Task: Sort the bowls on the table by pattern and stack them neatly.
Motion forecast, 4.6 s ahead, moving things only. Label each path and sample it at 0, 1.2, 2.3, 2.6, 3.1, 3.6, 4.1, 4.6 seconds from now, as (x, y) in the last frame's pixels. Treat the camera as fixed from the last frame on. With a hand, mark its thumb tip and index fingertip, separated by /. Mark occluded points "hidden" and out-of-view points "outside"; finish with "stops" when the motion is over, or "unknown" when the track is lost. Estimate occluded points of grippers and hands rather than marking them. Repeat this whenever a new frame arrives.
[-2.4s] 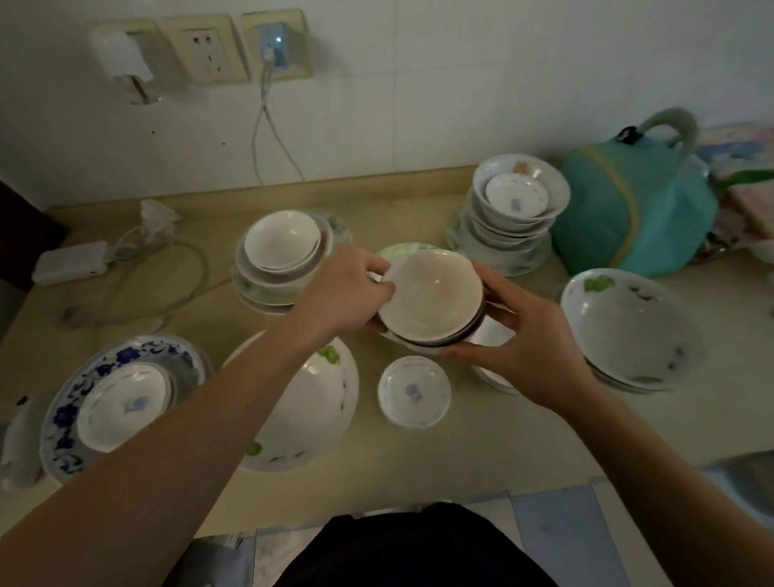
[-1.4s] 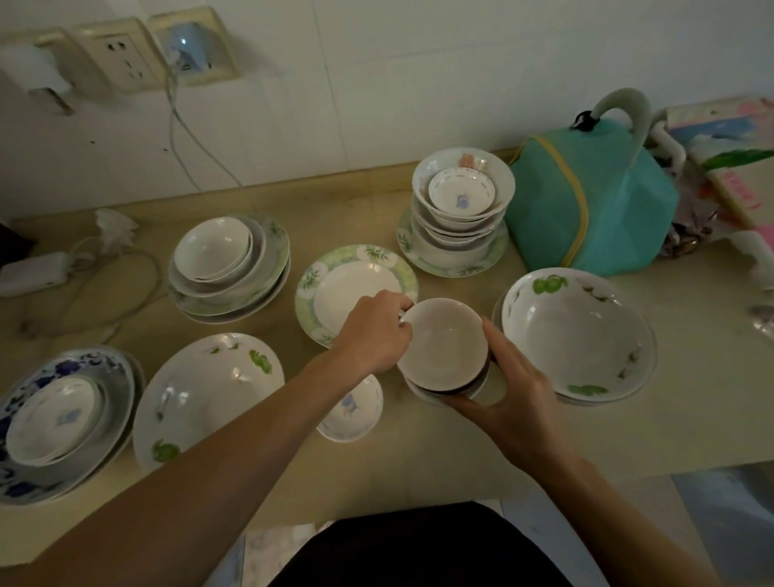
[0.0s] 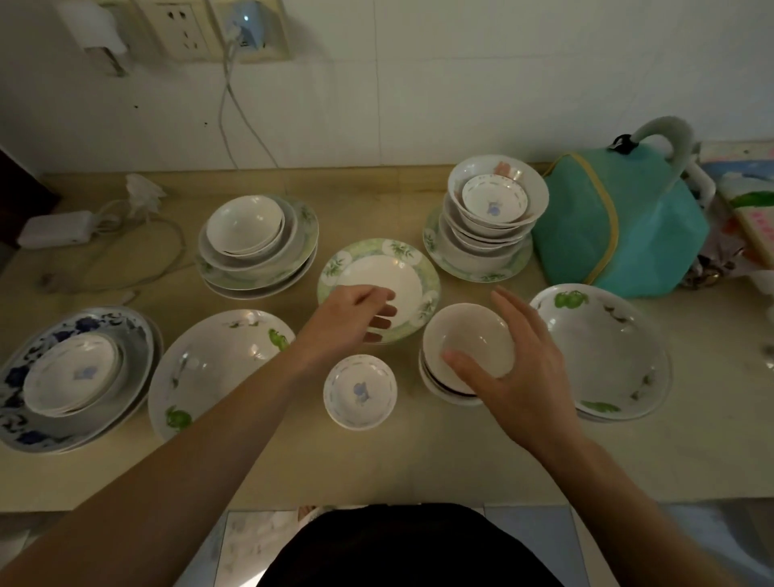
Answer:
nested small white rice bowls: (246, 226) (254, 223) (249, 219) (257, 224) (232, 205) (148, 198) (143, 205) (276, 233)
white bowl with pink flowers: (248, 243) (248, 243) (248, 243) (248, 243) (248, 235) (242, 231) (253, 217) (369, 279)
left hand: (381, 289)/(397, 295) (269, 257)/(251, 194) (263, 240)/(248, 180) (271, 248)/(260, 188) (251, 213)/(239, 175) (146, 182)/(149, 164) (130, 195)/(137, 164) (269, 232)/(281, 187)
right hand: (448, 356)/(491, 293) (291, 225)/(292, 216) (292, 217)/(284, 200) (300, 220)/(306, 204) (291, 225)/(292, 238) (288, 235)/(288, 232) (306, 224)/(306, 224) (433, 296)/(427, 298)

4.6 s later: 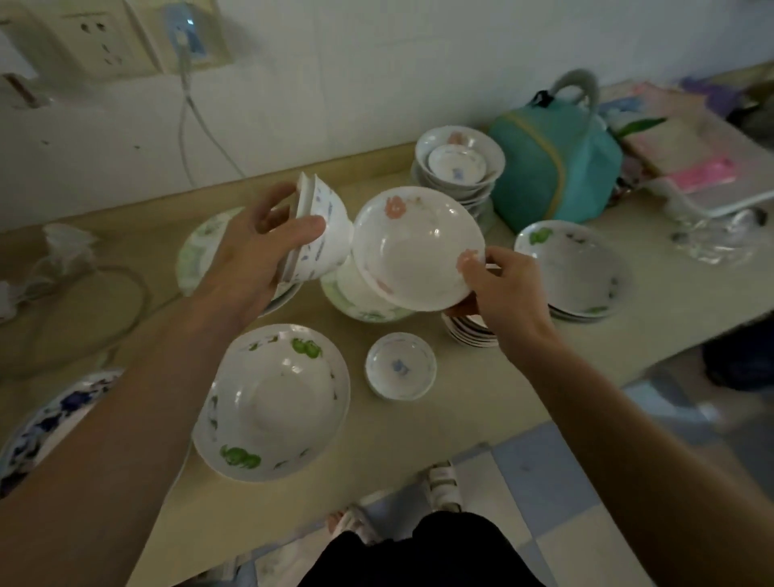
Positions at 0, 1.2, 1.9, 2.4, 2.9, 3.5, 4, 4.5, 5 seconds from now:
nested small white rice bowls: (318, 229) (504, 280) (508, 280) (502, 286) (501, 272) (489, 245) stops
white bowl with pink flowers: (417, 248) (604, 249) (590, 261) (602, 266) (617, 263) (612, 306) (534, 371) (505, 362) (501, 359)
left hand: (321, 226)/(307, 183) (534, 309)/(495, 238) (547, 315)/(501, 238) (554, 313)/(439, 288) (543, 280)/(459, 273) (536, 257)/(447, 252) (430, 267)/(426, 270) (464, 379)/(467, 392) (456, 382)/(464, 386)
right hand: (465, 252)/(458, 256) (648, 251)/(645, 254) (631, 260)/(632, 266) (642, 271)/(637, 280) (658, 270)/(651, 275) (657, 297)/(649, 301) (567, 348)/(564, 359) (536, 346)/(530, 354) (537, 343)/(527, 342)

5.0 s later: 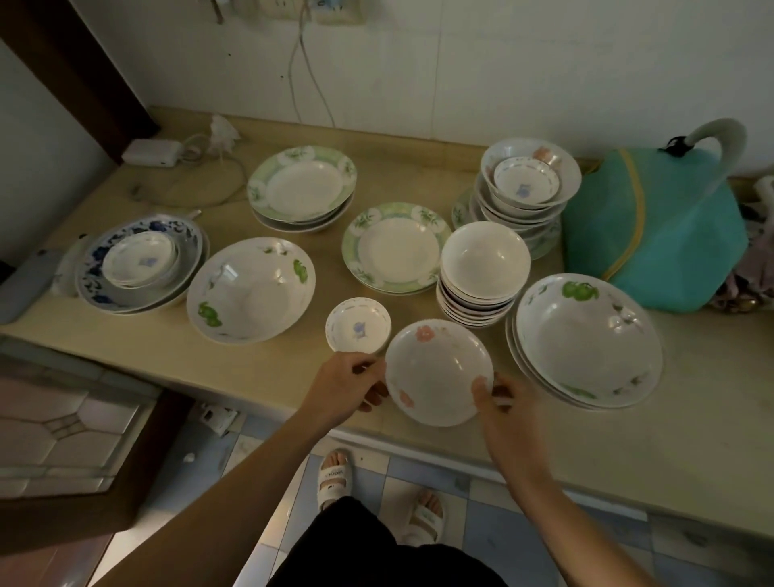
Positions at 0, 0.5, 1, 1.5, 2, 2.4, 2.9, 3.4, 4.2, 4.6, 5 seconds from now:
white bowl with pink flowers: (438, 372) (411, 337) stops
green-rimmed plate: (301, 184) (301, 184) (301, 184) (300, 182) (291, 174) (300, 147) (296, 163) (293, 169) (272, 162) stops
left hand: (383, 363)/(389, 372) (233, 261)/(245, 266) (240, 180)/(243, 185) (260, 196)/(265, 192) (246, 187)/(253, 183) (249, 166)/(254, 162) (243, 176)/(249, 173) (241, 183)/(248, 179) (229, 184)/(226, 177) stops
right hand: (480, 379)/(479, 375) (345, 280)/(342, 271) (332, 204)/(352, 206) (328, 205)/(328, 207) (386, 249)/(394, 244) (395, 281)/(408, 287) (393, 295)/(405, 286) (399, 293)/(408, 286) (386, 286)/(403, 275) (387, 294)/(405, 282) (398, 291)/(399, 285)

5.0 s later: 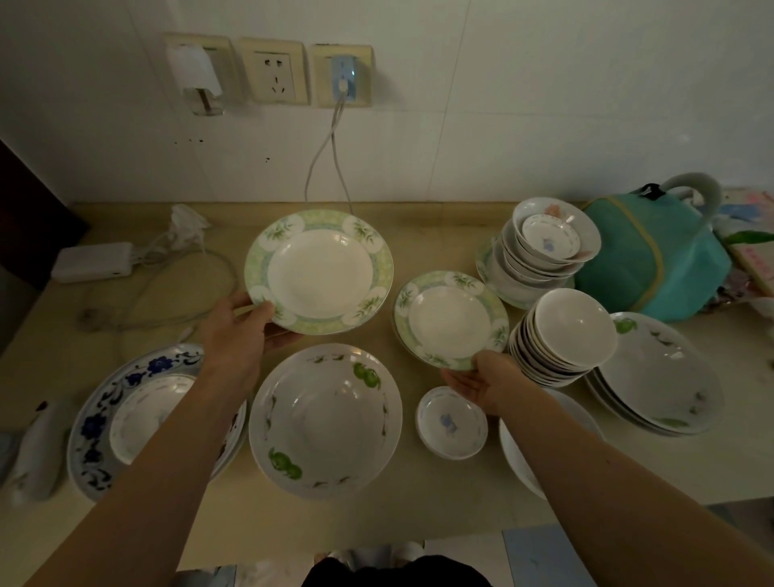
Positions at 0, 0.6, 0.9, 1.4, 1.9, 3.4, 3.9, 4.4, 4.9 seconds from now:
green-rimmed plate: (319, 271) (327, 271) (327, 265) (322, 270) (385, 278) (452, 312) stops
stack of green-rimmed plates: (451, 320) (451, 315) (453, 303) (448, 305) (455, 319) (456, 325) hidden hidden hidden
nested white bowls with pink flowers: (338, 282) (338, 282) (338, 282) (338, 282) (338, 282) (338, 282) (338, 282) (329, 276) (326, 270)
left hand: (269, 302)/(263, 294) (279, 300)/(271, 291) (280, 296)/(274, 287) (271, 297)/(265, 289) (343, 299)/(339, 288) (408, 324)/(399, 329) (387, 290)/(373, 314) (303, 283)/(292, 281) (299, 280)/(290, 278)
right hand: (471, 367)/(466, 360) (468, 360)/(469, 343) (468, 336)/(468, 325) (462, 341)/(463, 330) (456, 354)/(460, 349) (473, 357)/(467, 370) (459, 336)/(456, 355) (374, 275)/(373, 272) (377, 280)/(375, 283)

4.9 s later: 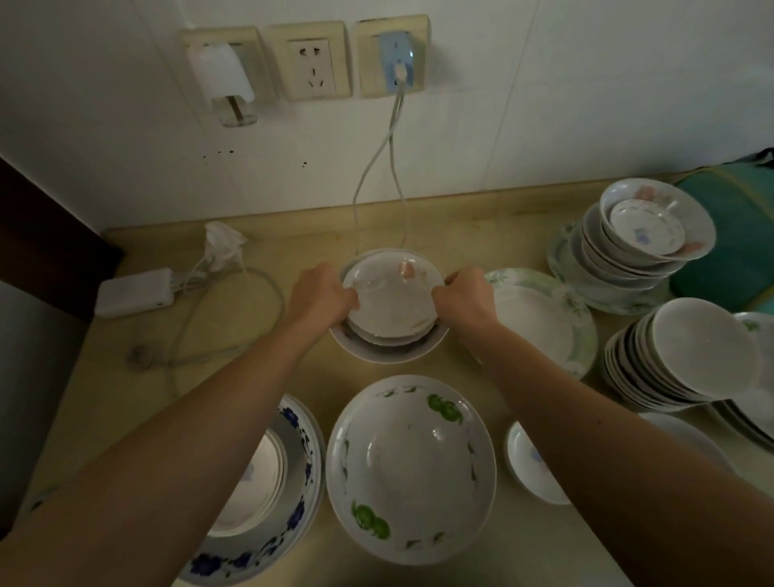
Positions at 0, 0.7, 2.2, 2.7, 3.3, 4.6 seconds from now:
nested white bowls with pink flowers: (392, 295) (392, 290) (392, 301) (394, 293) (376, 317) outside
left hand: (356, 302)/(345, 299) (351, 294)/(349, 302) (362, 319)/(346, 304) (354, 301)/(347, 304) (328, 329)/(330, 298) (754, 496)/(760, 491)
right hand: (445, 297)/(441, 299) (441, 273)/(441, 285) (437, 283)/(437, 290) (443, 284)/(439, 292) (439, 299)/(429, 296) outside

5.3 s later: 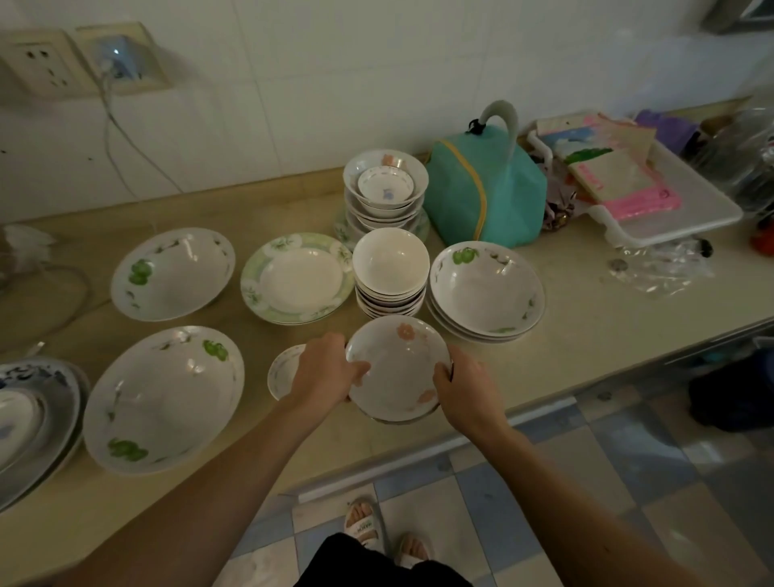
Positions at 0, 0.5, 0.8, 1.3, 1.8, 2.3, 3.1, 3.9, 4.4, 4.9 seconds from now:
large white bowl with green fruit pattern: (173, 274) (173, 274) (173, 274) (173, 274) (173, 274) (164, 271) (131, 316) (155, 349) (161, 333) (157, 299)
large white bowl with green fruit pattern: (163, 398) (163, 398) (163, 398) (163, 398) (163, 398) (163, 393) (169, 374) (168, 362) (170, 344) (165, 310)
left hand: (368, 365)/(351, 361) (368, 366)/(348, 353) (370, 361)/(345, 348) (189, 365)/(193, 380) (95, 332)/(101, 327) (137, 313)/(140, 299) (71, 336)/(88, 329) (99, 356)/(92, 359) (117, 326)/(120, 320) (109, 286)/(112, 282)
right hand: (438, 362)/(434, 347) (438, 362)/(437, 353) (437, 363)/(437, 355) (320, 368)/(314, 367) (229, 368)/(240, 366) (231, 371)/(219, 376) (232, 355)/(220, 356) (225, 359)/(217, 363) (224, 347)/(218, 348) (215, 312)/(211, 317)

